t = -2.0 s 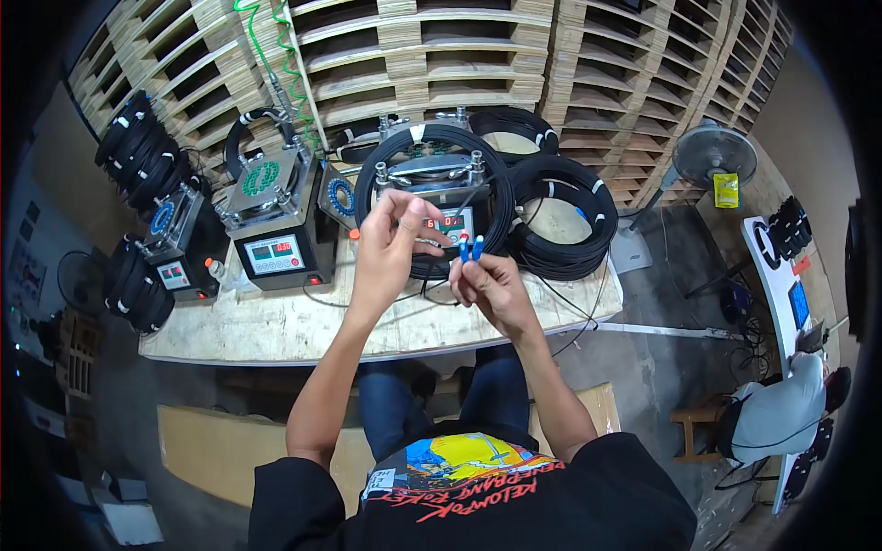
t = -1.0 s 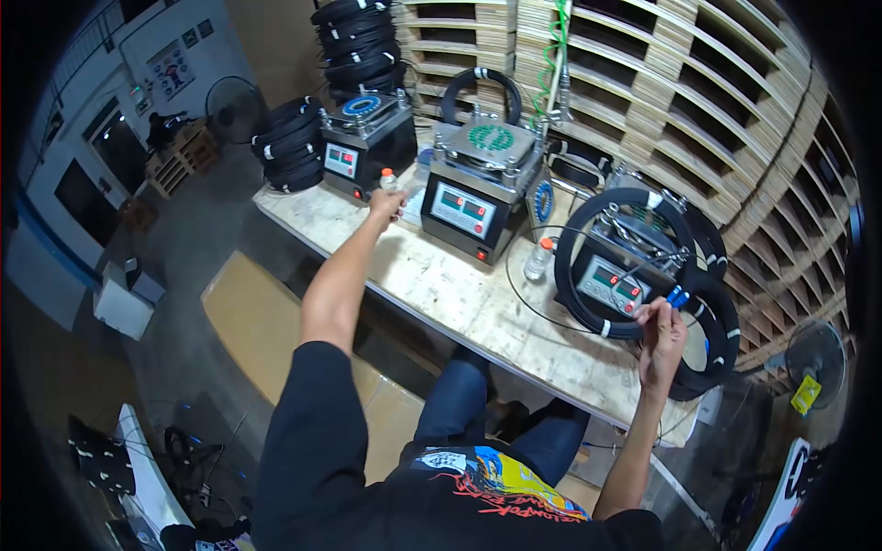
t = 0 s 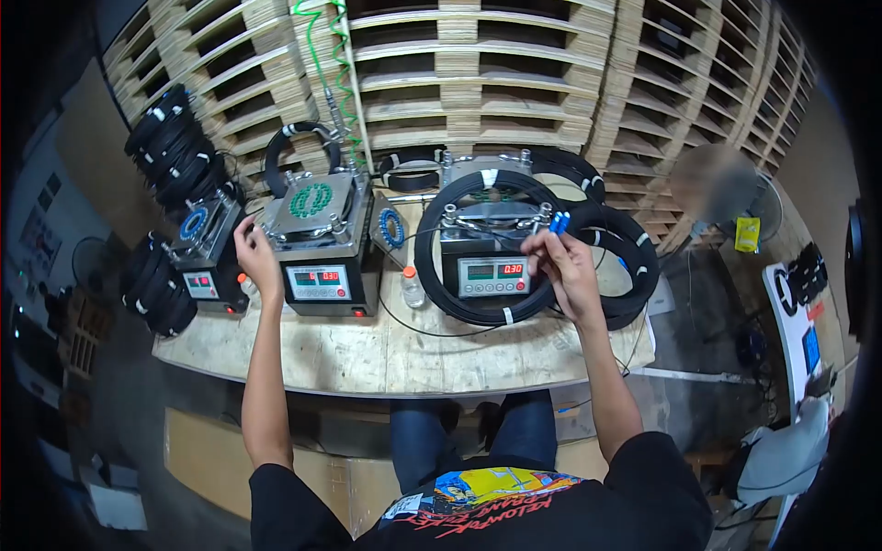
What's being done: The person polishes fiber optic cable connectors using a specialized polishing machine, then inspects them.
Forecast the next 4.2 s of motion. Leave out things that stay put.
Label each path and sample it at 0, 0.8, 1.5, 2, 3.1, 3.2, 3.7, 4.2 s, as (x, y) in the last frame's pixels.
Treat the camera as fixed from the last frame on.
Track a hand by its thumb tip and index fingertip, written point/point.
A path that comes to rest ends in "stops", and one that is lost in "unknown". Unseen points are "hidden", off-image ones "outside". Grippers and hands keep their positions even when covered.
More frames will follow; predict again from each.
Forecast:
blue fiber optic connector: (555, 223) (448, 143) (418, 138) (452, 135) (467, 150) stops
blue fiber optic connector: (564, 223) (603, 160) (524, 136) (507, 151) (497, 173) (497, 173) hidden hidden
left hand: (257, 227)/(256, 217) (437, 169)/(438, 169) (418, 152)/(424, 142) (446, 143)/(446, 142) (465, 151)/(458, 151) stops
right hand: (550, 235)/(532, 246) (601, 171)/(595, 167) (530, 139)/(527, 134) (515, 152)/(510, 148) (499, 168)/(503, 172) (499, 166)/(503, 172) (499, 169)/(506, 172) (493, 173)/(499, 177)

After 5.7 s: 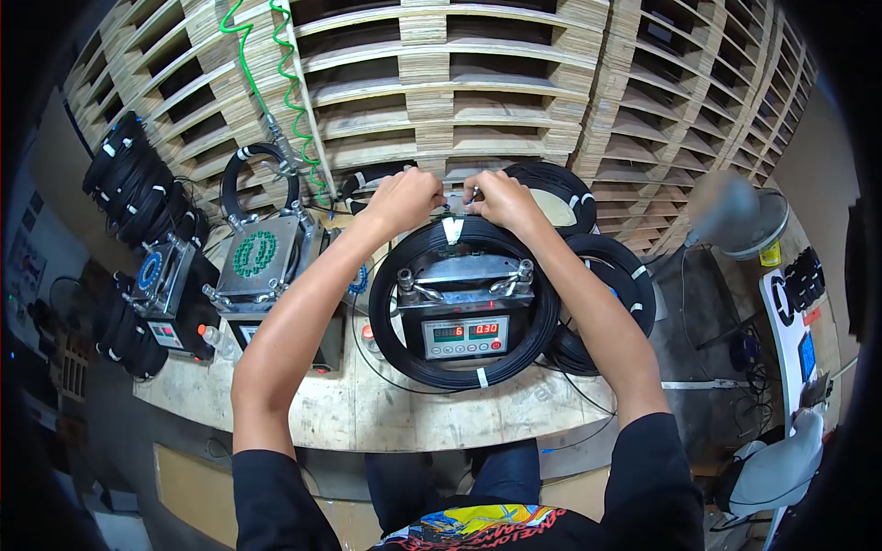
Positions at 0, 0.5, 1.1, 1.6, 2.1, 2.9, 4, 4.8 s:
left hand: (438, 200)/(432, 201) (445, 199)/(454, 199) (454, 153)/(459, 170) (440, 195)/(455, 191) (427, 196)/(459, 194) (433, 200)/(453, 194) (409, 176)/(417, 178) (391, 171)/(399, 178)
right hand: (472, 211)/(471, 200) (480, 207)/(471, 198) (493, 144)/(485, 163) (462, 192)/(479, 179) (512, 178)/(509, 181) (502, 175)/(494, 171) (516, 215)/(505, 194) (514, 213)/(504, 199)

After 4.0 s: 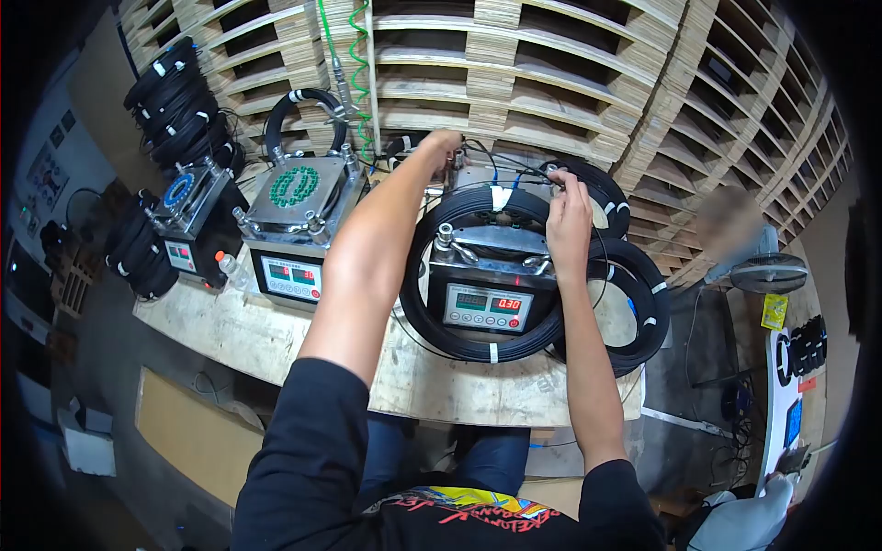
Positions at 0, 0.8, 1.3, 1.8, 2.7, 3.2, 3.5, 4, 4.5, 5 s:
left hand: (461, 144)/(468, 149) (445, 135)/(452, 144) (436, 146)/(439, 150) (446, 154)/(443, 136) (436, 250)/(436, 229) (432, 258)/(424, 251) (437, 261)/(423, 250) (431, 245)/(427, 248) (430, 246)/(428, 241) (430, 245)/(429, 251)
right hand: (562, 197)/(556, 175) (561, 195)/(554, 180) (564, 194)/(557, 179) (566, 198)/(558, 181) (570, 197)/(565, 182) (570, 199)/(561, 190) (569, 201)/(560, 194) (563, 205)/(561, 197) (541, 264)/(565, 243) (573, 277)/(582, 263)

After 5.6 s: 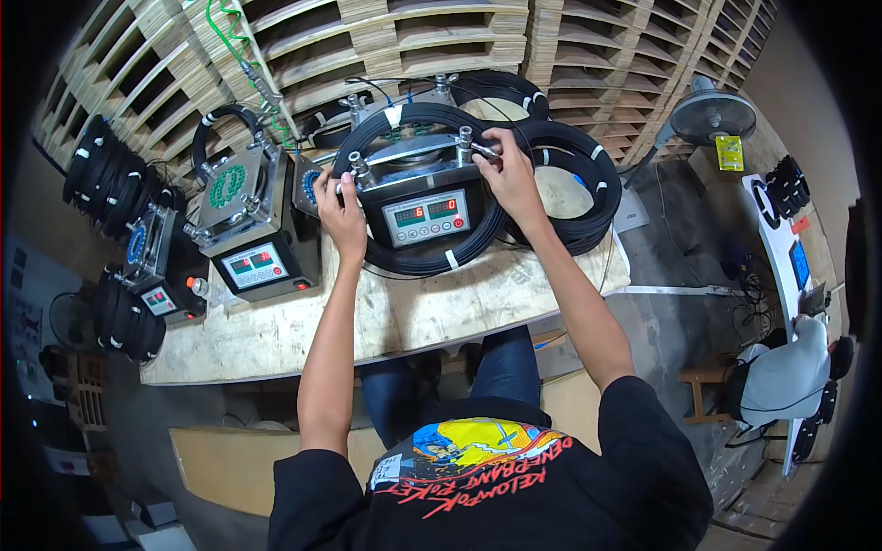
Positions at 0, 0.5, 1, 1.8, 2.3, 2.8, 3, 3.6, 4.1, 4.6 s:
left hand: (346, 176)/(350, 185) (345, 176)/(350, 184) (345, 178)/(348, 181) (326, 184)/(330, 174) (326, 190)/(350, 197) (329, 174)/(349, 182) (330, 175)/(337, 172) (347, 183)/(341, 184) (307, 144)/(308, 160) (335, 96)/(340, 112)
right hand: (481, 151)/(489, 143) (484, 146)/(489, 165) (454, 230)/(464, 217) (475, 195)/(481, 195) (498, 119)/(489, 138) (510, 141)/(500, 150) (509, 141)/(499, 145) (478, 153)/(486, 148) (498, 117)/(495, 129) (468, 73)/(464, 74)

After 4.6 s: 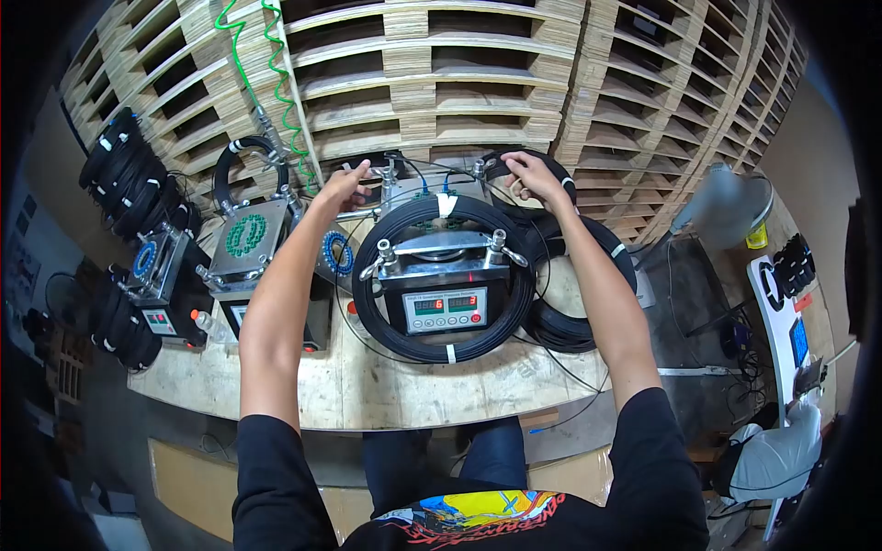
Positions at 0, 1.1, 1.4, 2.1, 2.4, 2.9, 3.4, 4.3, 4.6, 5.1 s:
left hand: (369, 163)/(371, 179) (400, 178)/(375, 169) (394, 187)/(370, 174) (398, 188)/(381, 181) (390, 192)/(376, 180) stops
right hand: (507, 161)/(501, 159) (482, 165)/(484, 157) (479, 169)/(485, 162) (491, 172)/(488, 163) (490, 171)/(484, 163) (490, 170)/(486, 164) (488, 173)/(489, 165) (491, 175)/(493, 165) stops

